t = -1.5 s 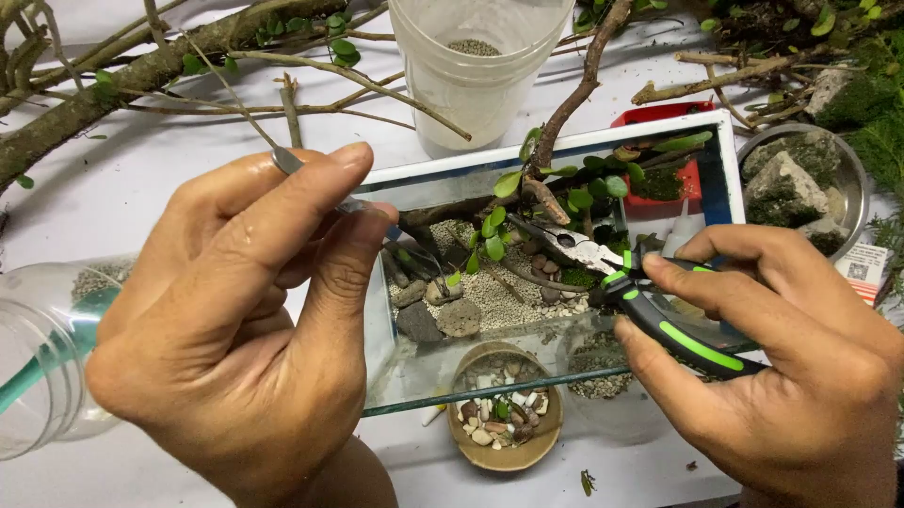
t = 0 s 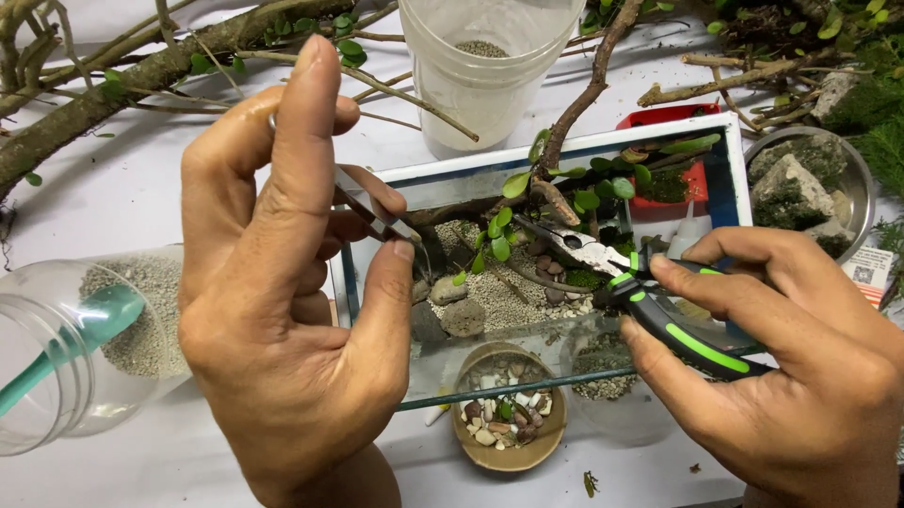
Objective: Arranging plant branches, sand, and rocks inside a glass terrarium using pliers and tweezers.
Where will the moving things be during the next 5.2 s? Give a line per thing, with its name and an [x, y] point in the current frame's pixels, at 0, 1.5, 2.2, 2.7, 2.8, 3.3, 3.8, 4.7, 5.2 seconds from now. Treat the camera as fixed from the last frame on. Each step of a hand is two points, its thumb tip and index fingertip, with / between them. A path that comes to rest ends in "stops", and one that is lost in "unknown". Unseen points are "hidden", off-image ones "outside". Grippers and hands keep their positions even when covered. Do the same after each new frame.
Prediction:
metal tweezers: [360, 202] [377, 181] [387, 191] [386, 195] [386, 195] [364, 223] [376, 217] [426, 224] [428, 229]
left hand: [381, 224]/[311, 67] [375, 211]/[340, 43] [383, 203]/[368, 58] [372, 197]/[370, 58] [373, 195]/[371, 58] [424, 225]/[304, 50] [371, 256]/[311, 51] [406, 239]/[440, 94] [404, 241]/[450, 95]

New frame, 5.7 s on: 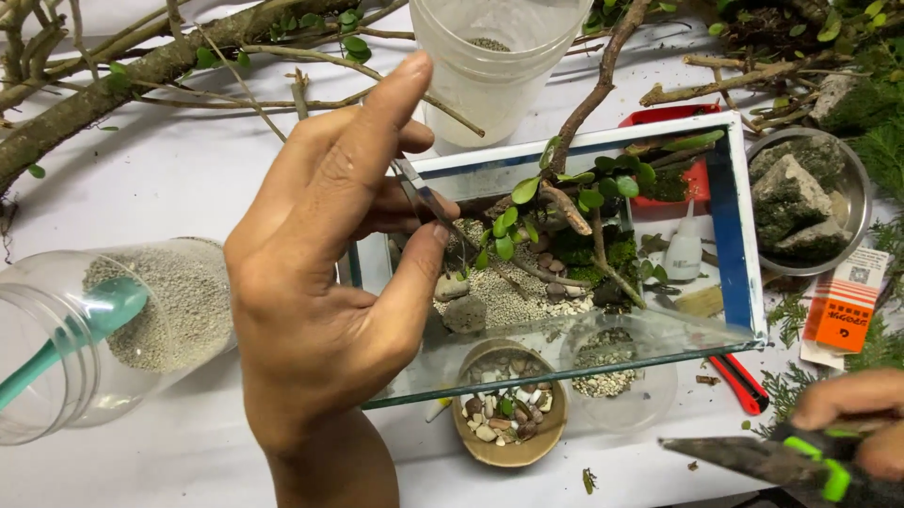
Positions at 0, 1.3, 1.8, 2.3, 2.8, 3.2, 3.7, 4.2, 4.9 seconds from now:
black and green pliers: hidden [711, 408] [677, 401] [684, 384] [670, 401] [666, 403] [670, 397] [662, 409] [662, 409]
metal tweezers: [428, 202] hidden [434, 381] hidden hidden hidden hidden hidden hidden
left hand: [421, 212]/[408, 81] [392, 451]/[431, 385] [397, 416]/[426, 394] [430, 399]/[437, 373] [434, 378]/[440, 363] [440, 371]/[439, 362] [435, 370]/[436, 362] [440, 375]/[444, 357] [423, 384]/[439, 359]

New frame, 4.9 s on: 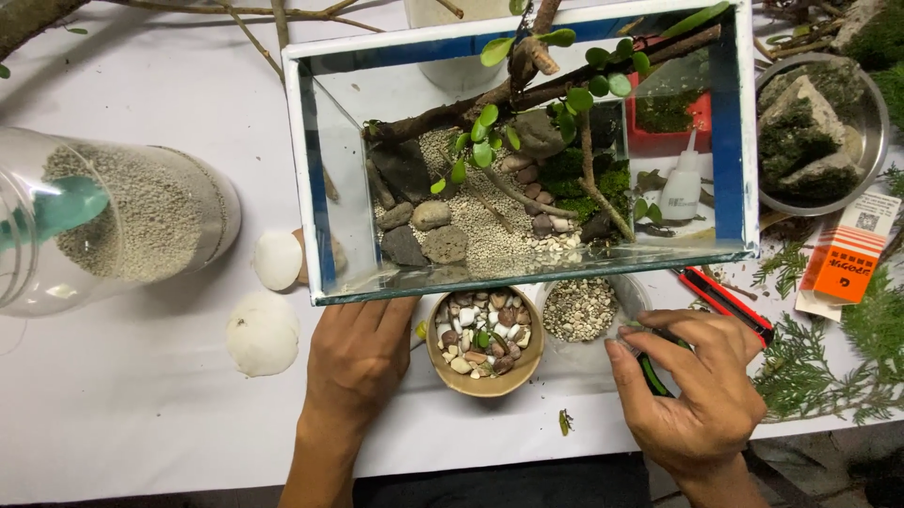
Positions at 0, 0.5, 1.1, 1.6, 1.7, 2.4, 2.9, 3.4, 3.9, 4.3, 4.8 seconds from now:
short thin bare twig: [494, 213] [494, 213] [494, 213] hidden hidden hidden [488, 257] [423, 233] hidden hidden hidden
left hand: [399, 301]/[418, 277] [420, 291]/[423, 275] [387, 297]/[387, 324] [383, 299]/[385, 332] [384, 297]/[390, 328] [393, 294]/[397, 320] [398, 298]/[408, 303] [402, 298]/[416, 282] [402, 300]/[402, 310] [396, 300]/[403, 309] [388, 303]/[418, 283]
right hand: [615, 333]/[628, 336] [558, 288]/[532, 281] [555, 224]/[562, 261] [537, 211]/[541, 239] [530, 215]/[522, 239] [496, 233]/[513, 245] [470, 251]/[513, 265] [500, 233]/[519, 245] [407, 251]/[423, 258] [408, 234]/[415, 239] [570, 220]/[586, 233]

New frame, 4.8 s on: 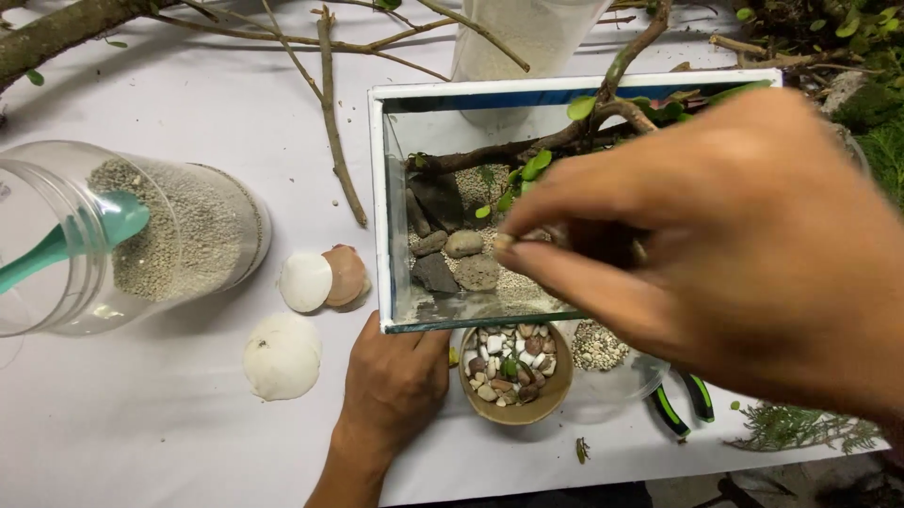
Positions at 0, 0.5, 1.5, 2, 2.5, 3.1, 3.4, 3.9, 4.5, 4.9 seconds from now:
metal tweezers: hidden hidden hidden hidden hidden hidden [594, 479] [605, 453] [733, 218] [672, 191]
short thin bare twig: hidden [829, 307] [682, 283] stops
left hand: [426, 331]/[456, 311] [435, 329]/[461, 309] [441, 327]/[455, 321] [434, 327]/[453, 327] [418, 336]/[463, 310] [574, 505]/[590, 499] [591, 501]/[598, 488] [571, 482]/[582, 463] [454, 353]/[444, 363] [443, 328]/[444, 341]
right hand: [624, 261]/[635, 274] [878, 278]/[870, 301] [856, 264]/[866, 249] [730, 221]/[700, 181] [800, 374]/[761, 343] outside/[582, 476] [591, 498]/[597, 471] [609, 474]/[626, 452] [770, 280]/[769, 248] [681, 203]/[686, 186]

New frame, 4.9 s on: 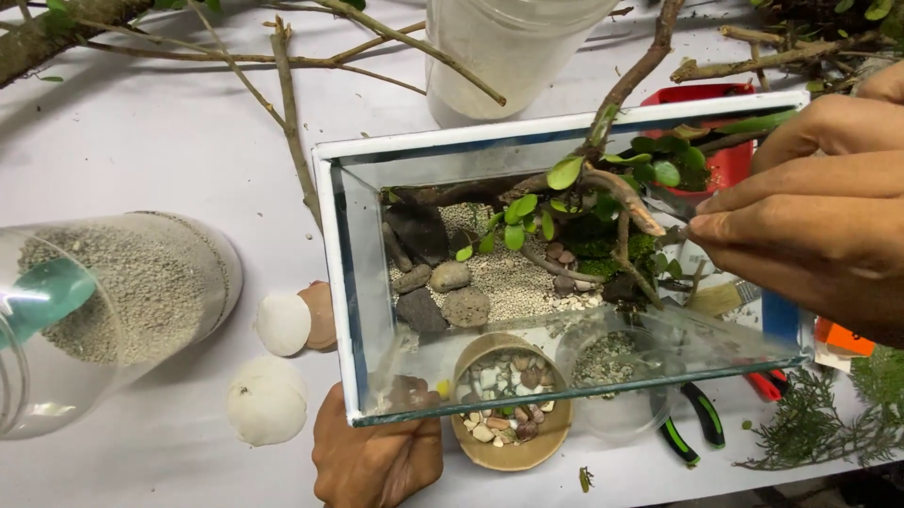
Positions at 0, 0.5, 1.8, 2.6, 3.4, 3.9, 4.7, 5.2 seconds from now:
metal tweezers: [675, 234] [667, 211] [671, 206] [660, 228] [665, 234] [656, 235] [653, 236] [661, 235]
left hand: [424, 388]/[425, 403] [411, 395]/[428, 400] [409, 388]/[427, 389] [415, 389]/[427, 384] [407, 384]/[430, 399] [405, 389]/[427, 398] [412, 389]/[425, 396] [416, 388]/[421, 388]
right hand: [687, 249]/[692, 230] [673, 242]/[683, 225] [672, 247]/[694, 228] [641, 221]/[707, 242] [666, 233]/[708, 248] [648, 228]/[719, 256] [652, 231]/[699, 241] [666, 232]/[688, 221]

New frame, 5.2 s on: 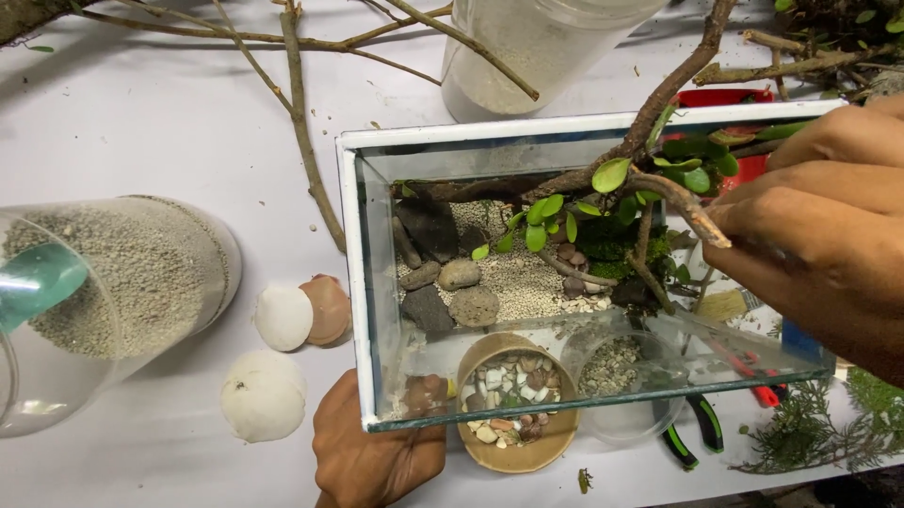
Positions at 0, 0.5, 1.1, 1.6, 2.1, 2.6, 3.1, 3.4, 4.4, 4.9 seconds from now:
metal tweezers: [684, 240] [690, 237] hidden hidden [757, 248] [716, 250] [695, 245] [696, 251] [685, 252] [713, 257]
left hand: [425, 389]/[430, 389] [421, 392]/[430, 388] [428, 391]/[433, 384] [429, 394]/[433, 381] [433, 388]/[434, 383] [434, 378]/[440, 370] [440, 393]/[437, 372] [441, 386]/[438, 373] [448, 384]/[437, 371] [445, 379]/[436, 367]
right hand: [689, 237]/[713, 227] [695, 244]/[715, 230] [687, 224]/[715, 234] [693, 227]/[729, 230] [802, 295]/[796, 273] [740, 284]/[764, 275] [716, 261]/[748, 268] [728, 285]/[753, 279] [692, 261]/[740, 266] [757, 292]/[764, 285]

